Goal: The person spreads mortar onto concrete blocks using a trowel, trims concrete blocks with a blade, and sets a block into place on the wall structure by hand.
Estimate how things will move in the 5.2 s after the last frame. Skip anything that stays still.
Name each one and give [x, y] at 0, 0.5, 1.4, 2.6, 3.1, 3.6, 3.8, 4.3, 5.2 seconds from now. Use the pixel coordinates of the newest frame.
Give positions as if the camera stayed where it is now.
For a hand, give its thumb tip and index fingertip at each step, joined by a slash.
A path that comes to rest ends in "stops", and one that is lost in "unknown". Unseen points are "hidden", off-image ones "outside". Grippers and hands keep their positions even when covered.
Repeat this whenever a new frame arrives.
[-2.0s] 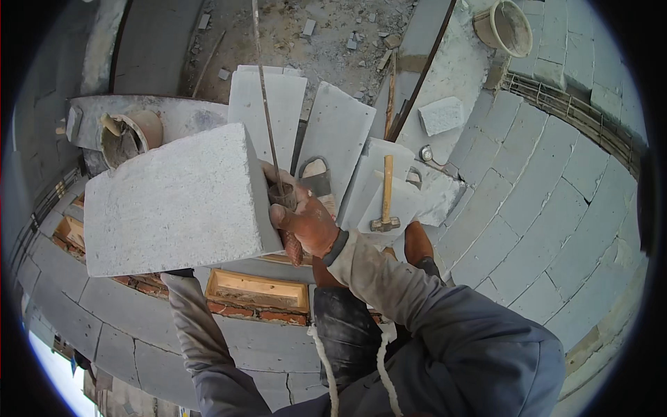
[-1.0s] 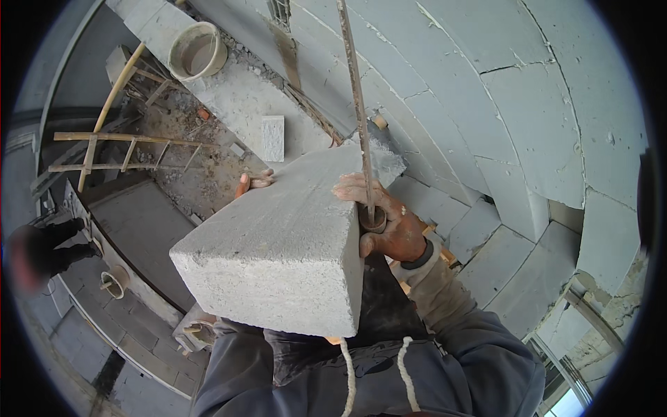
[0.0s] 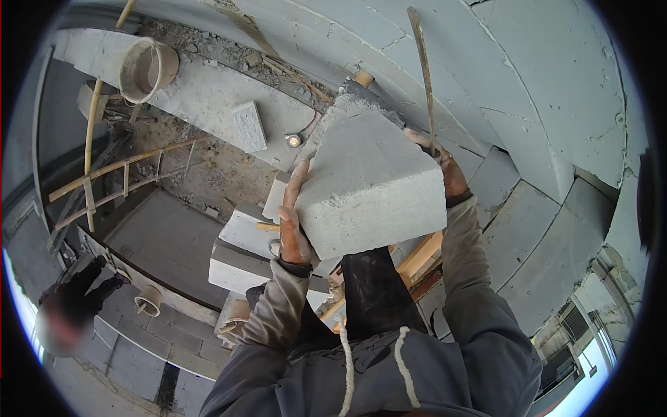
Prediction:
large white concrete block: [365, 188] [415, 201] [417, 170] [423, 149] [420, 142] [421, 139] [425, 141] [426, 144] [433, 133]
rusty machete: [428, 104] [499, 181] [434, 209] [517, 212] [516, 205] [528, 206] [461, 197] [455, 188] [499, 160]
left hand: [281, 201]/[308, 165] [372, 176]/[360, 166] [399, 126]/[353, 109] [400, 92]/[358, 83] [395, 84]/[348, 74] [398, 79]/[352, 73] [402, 86]/[364, 78] [405, 90]/[368, 84] [405, 65]/[373, 66]
right hand: [428, 166]/[415, 137] [470, 243]/[473, 239] [396, 261]/[398, 264] [470, 262]/[460, 263] [462, 254]/[450, 256] [476, 260]/[464, 264] [453, 238]/[442, 242] [436, 227]/[428, 235] [459, 233]/[457, 228]

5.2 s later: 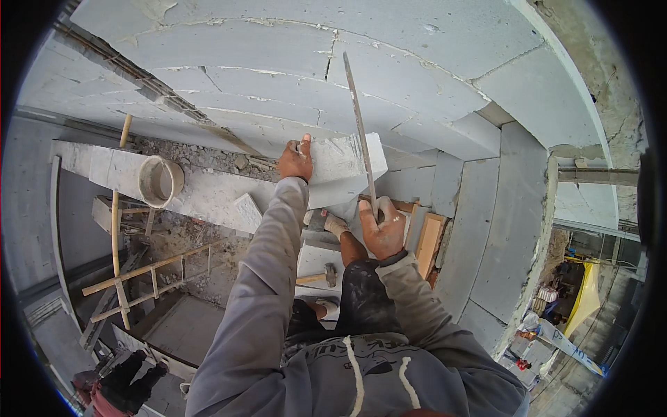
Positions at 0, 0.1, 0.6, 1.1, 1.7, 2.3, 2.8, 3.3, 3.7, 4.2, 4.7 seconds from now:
rusty machete: [366, 156] [351, 180] [358, 171] [371, 188] [379, 180] [462, 169] [444, 167] [434, 151] [389, 146] [364, 125] [371, 125]
right hand: [359, 207]/[370, 209] [350, 217]/[362, 219] [362, 204]/[363, 219] [392, 209]/[374, 223] [395, 203]/[376, 222] [438, 211]/[409, 217] [426, 216]/[398, 219] [410, 216]/[393, 220] [389, 203]/[376, 216] [360, 205]/[360, 217] [359, 220]/[354, 223]

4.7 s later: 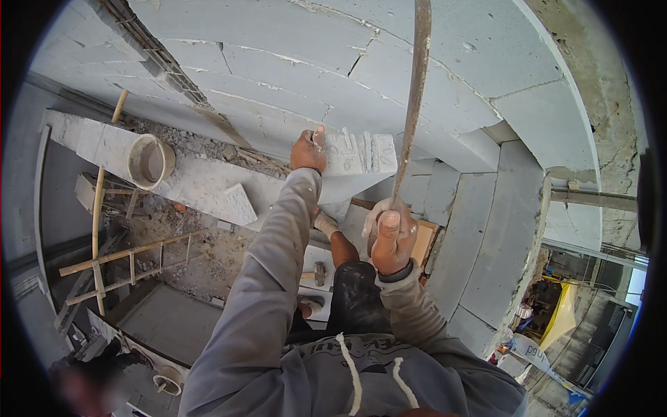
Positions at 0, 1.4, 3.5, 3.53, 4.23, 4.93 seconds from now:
rusty machete: [410, 125] [352, 162] [357, 126] [362, 125] [459, 192] [380, 192]
right hand: [391, 215]/[377, 219] [353, 206]/[357, 214] [358, 207]/[356, 217] [357, 206]/[355, 216] [434, 222]/[413, 231] [383, 213]/[369, 225]

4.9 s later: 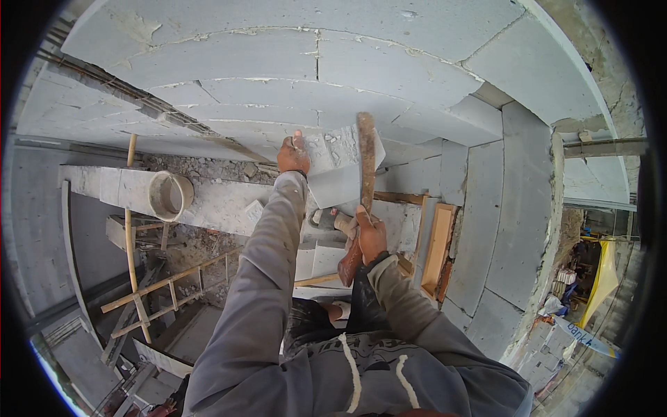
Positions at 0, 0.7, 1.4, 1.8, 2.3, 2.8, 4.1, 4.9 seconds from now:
rusty machete: [367, 188] [379, 183] [434, 182] [427, 165] [388, 150] [439, 150] [361, 172] [354, 176]
right hand: [373, 208]/[363, 222] [372, 204]/[367, 220] [398, 203]/[382, 213] [390, 198]/[378, 213] [368, 200]/[363, 211] [387, 200]/[377, 214] [370, 204]/[377, 213] [357, 208]/[368, 215]

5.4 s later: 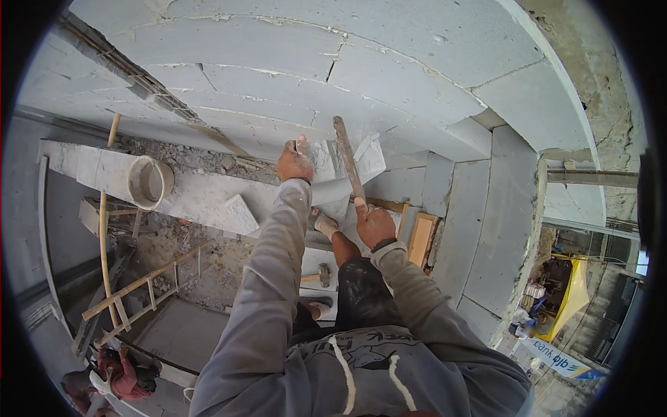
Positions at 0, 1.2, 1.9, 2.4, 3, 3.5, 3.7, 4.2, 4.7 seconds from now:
large white concrete block: [343, 172] [343, 164] [340, 161] [334, 164] [337, 157] [335, 157] [331, 161] [335, 156] [334, 148]
rusty machete: [352, 175] [350, 172] [331, 164] [371, 177] [378, 153] [354, 181] [371, 173] [383, 176] [344, 172]
right hand: [352, 203]/[359, 212] [352, 207]/[361, 216] [348, 209]/[354, 223] [386, 191]/[370, 217] [377, 191]/[360, 216] [370, 187]/[352, 212] [384, 190]/[361, 213] [384, 187]/[360, 208] [358, 183]/[345, 211]

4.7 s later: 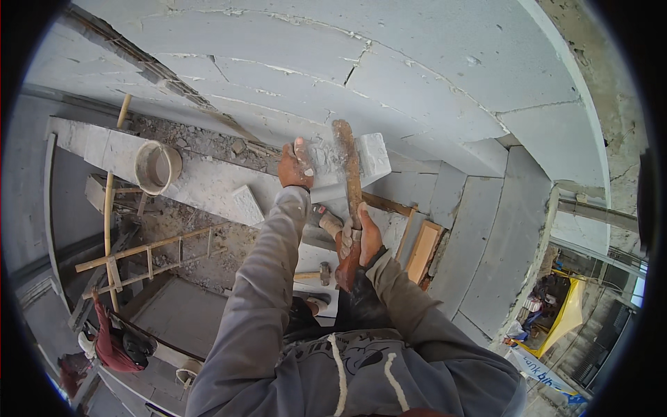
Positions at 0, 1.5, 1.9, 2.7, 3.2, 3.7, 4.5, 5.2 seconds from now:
large white concrete block: [346, 165] [355, 188] [313, 164] [262, 171] [269, 228] [243, 298] [248, 360] [387, 393]
left hand: [304, 142]/[298, 152] [311, 164]/[306, 171] [247, 150]/[270, 141] [242, 194]/[246, 186] [260, 250]/[260, 237] [263, 312]/[258, 295] [289, 349]/[276, 342] [385, 361]/[373, 362]
right hand: [366, 205]/[351, 232] [387, 198]/[380, 171] [340, 196]/[335, 168] [301, 191]/[294, 149] [274, 225]/[233, 188] [222, 322]/[202, 283] [228, 377]/[196, 370] outside

